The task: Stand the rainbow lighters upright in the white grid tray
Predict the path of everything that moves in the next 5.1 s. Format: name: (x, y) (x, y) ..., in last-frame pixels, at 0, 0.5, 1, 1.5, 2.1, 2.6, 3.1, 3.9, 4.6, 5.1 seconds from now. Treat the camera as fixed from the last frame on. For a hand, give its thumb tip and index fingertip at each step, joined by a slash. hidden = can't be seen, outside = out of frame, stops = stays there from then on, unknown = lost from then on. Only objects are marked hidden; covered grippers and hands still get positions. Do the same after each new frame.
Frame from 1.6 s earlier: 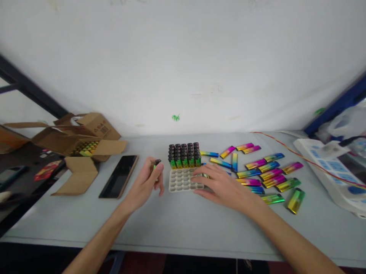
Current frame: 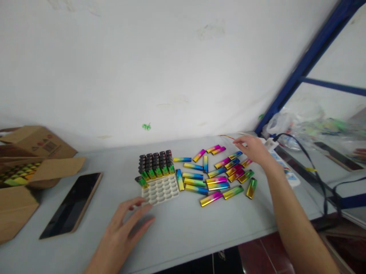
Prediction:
green-gold lighter: (251, 188) (251, 188) (251, 188) (259, 191) (176, 186) (161, 178) (160, 178) (133, 178) (145, 179) (149, 173)
left hand: (148, 216)/(150, 206) (154, 208)/(156, 205) (152, 208)/(154, 207) (178, 194)/(180, 197) (178, 189)/(182, 188) (168, 174)/(165, 187) (169, 175)/(160, 190) (136, 179)/(138, 180) (148, 179)/(150, 174) (150, 181)/(154, 169)
right hand: (236, 144)/(233, 144) (238, 153)/(233, 152) (263, 181)/(256, 177) (260, 195)/(249, 190) (187, 169)/(185, 166) (205, 150)/(203, 150) (205, 151)/(205, 152) (201, 156)/(199, 158) (208, 150)/(208, 151) (244, 155)/(241, 152)

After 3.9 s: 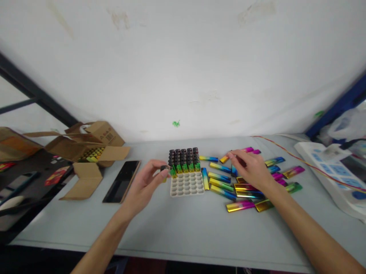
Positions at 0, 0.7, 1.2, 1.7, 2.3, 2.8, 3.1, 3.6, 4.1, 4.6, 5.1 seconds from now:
green-gold lighter: (164, 169) (173, 172) (177, 167) (180, 170) hidden hidden hidden hidden hidden hidden hidden
green-gold lighter: (265, 205) (265, 205) (265, 205) (268, 203) (205, 179) (196, 176) (191, 175) (187, 181) (178, 170) (183, 174) (182, 173)
left hand: (167, 170)/(168, 172) (177, 172)/(178, 168) (178, 174)/(182, 163) (183, 198)/(191, 194) (206, 177)/(207, 182) (198, 175)/(198, 174) (196, 172)/(196, 186) (191, 168)/(190, 186) (181, 158)/(184, 174) (187, 163)/(187, 180) (185, 161)/(186, 177)
right hand: (231, 156)/(227, 159) (239, 152)/(238, 153) (290, 161)/(286, 157) (284, 207)/(276, 200) (210, 179)/(206, 168) (218, 164)/(218, 160) (220, 164)/(219, 161) (222, 163)/(220, 162) (204, 188)/(206, 180) (200, 194)/(200, 187) (200, 194)/(200, 187)

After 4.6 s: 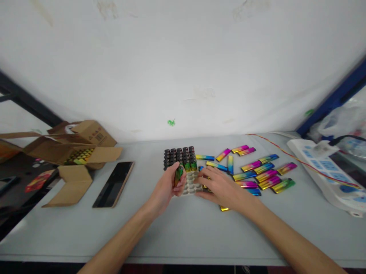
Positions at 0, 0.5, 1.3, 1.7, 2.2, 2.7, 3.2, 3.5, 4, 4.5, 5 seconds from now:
green-gold lighter: (178, 174) (177, 173) (175, 167) (178, 169) (178, 168) (182, 167) (182, 167) hidden hidden hidden hidden
green-gold lighter: (283, 186) (283, 186) (283, 186) (283, 186) (283, 186) (283, 186) (284, 188) (276, 189) (184, 176) (179, 173) (170, 169)
left hand: (183, 163)/(182, 180) (180, 161)/(182, 177) (183, 167)/(185, 162) (187, 168)/(187, 161) (180, 168)/(185, 164) (180, 170)/(183, 154) (168, 164)/(168, 147) (180, 183)/(184, 179) (192, 187)/(192, 189) (185, 177)/(186, 178) (178, 167)/(171, 183)
right hand: (197, 194)/(196, 186) (196, 194)/(196, 187) (197, 194)/(196, 186) (196, 195)/(196, 185) (196, 194)/(197, 185) (230, 153)/(228, 152) (296, 193)/(281, 185) (282, 199)/(272, 189) (191, 179)/(190, 168) (208, 161)/(204, 157) (202, 167)/(197, 164)

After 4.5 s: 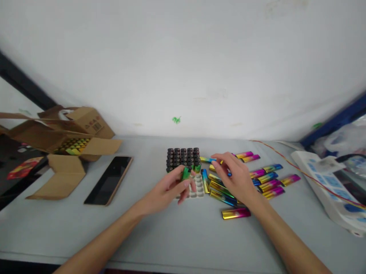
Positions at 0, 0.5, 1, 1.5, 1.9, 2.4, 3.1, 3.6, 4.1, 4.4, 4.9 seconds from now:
green-gold lighter: (185, 176) (175, 171) (177, 177) (189, 173) (202, 166) (198, 167) (195, 167) hidden hidden hidden hidden
green-gold lighter: (221, 190) (221, 190) (221, 190) (221, 190) (221, 190) (221, 190) (221, 190) (221, 190) (220, 186) (221, 178) (200, 188)
left hand: (191, 181)/(191, 182) (184, 170)/(173, 185) (187, 176)/(177, 188) (193, 175)/(188, 180) (200, 159)/(197, 163) (201, 172)/(197, 167) (193, 173)/(197, 166) (187, 172)/(187, 148) (190, 175)/(191, 151) (196, 186)/(200, 185) (203, 192)/(200, 188)
right hand: (214, 165)/(211, 161) (208, 171)/(202, 168) (205, 174)/(199, 171) (218, 161)/(213, 160) (218, 162)/(214, 163) (227, 156)/(223, 159) (246, 146)/(241, 149) (284, 138)/(273, 145) (226, 193)/(226, 189) (222, 184)/(220, 181) (217, 177)/(216, 173)

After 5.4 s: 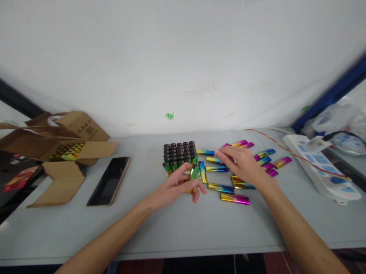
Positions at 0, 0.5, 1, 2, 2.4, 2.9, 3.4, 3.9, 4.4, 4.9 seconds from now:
green-gold lighter: (194, 174) (182, 174) (185, 177) (193, 155) (194, 158) hidden hidden hidden hidden hidden
blue-gold lighter: (214, 160) (214, 160) (214, 160) (214, 160) (214, 160) (216, 160) (217, 157) (213, 155) (191, 167) (178, 160)
white grid tray: (182, 171) (182, 171) (182, 171) (182, 171) (182, 171) (182, 175) (183, 164) (185, 159) stops
left hand: (200, 181)/(194, 177) (185, 164)/(181, 183) (189, 162)/(189, 178) (197, 163)/(195, 160) (197, 165)/(199, 157) (182, 176)/(174, 143) (182, 160)/(177, 139) (168, 153)/(163, 137) (195, 173)/(195, 177) (180, 155)/(181, 164)
right hand: (217, 155)/(221, 163) (215, 156)/(218, 164) (214, 156)/(217, 164) (218, 152)/(223, 161) (216, 155)/(218, 159) (221, 169)/(218, 163) (221, 166)/(219, 163) (216, 160)/(214, 154) (197, 171)/(196, 157) (206, 159)/(203, 155)

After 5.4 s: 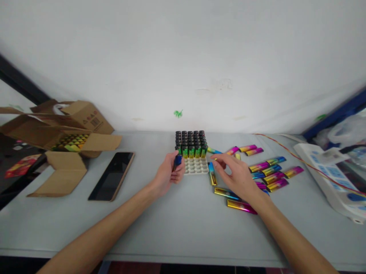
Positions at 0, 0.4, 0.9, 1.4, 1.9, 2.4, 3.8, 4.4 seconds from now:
blue-gold lighter: (177, 161) (177, 161) (180, 153) (179, 155) (180, 151) (180, 151) (180, 151) hidden
blue-gold lighter: (225, 169) (225, 169) (225, 169) (225, 169) (225, 160) (212, 166) (183, 161) (181, 152)
left hand: (181, 151)/(177, 169) (179, 149)/(177, 168) (181, 152)/(182, 151) (181, 159)/(180, 154) (181, 158)/(177, 148) (197, 167)/(198, 160) (187, 155)/(184, 170) (176, 147)/(180, 150)
right hand: (216, 163)/(210, 160) (215, 164)/(210, 163) (215, 165)/(210, 163) (224, 158)/(219, 156) (230, 162)/(229, 158) (218, 171)/(217, 165) (223, 161)/(220, 163) (222, 162)/(219, 162)

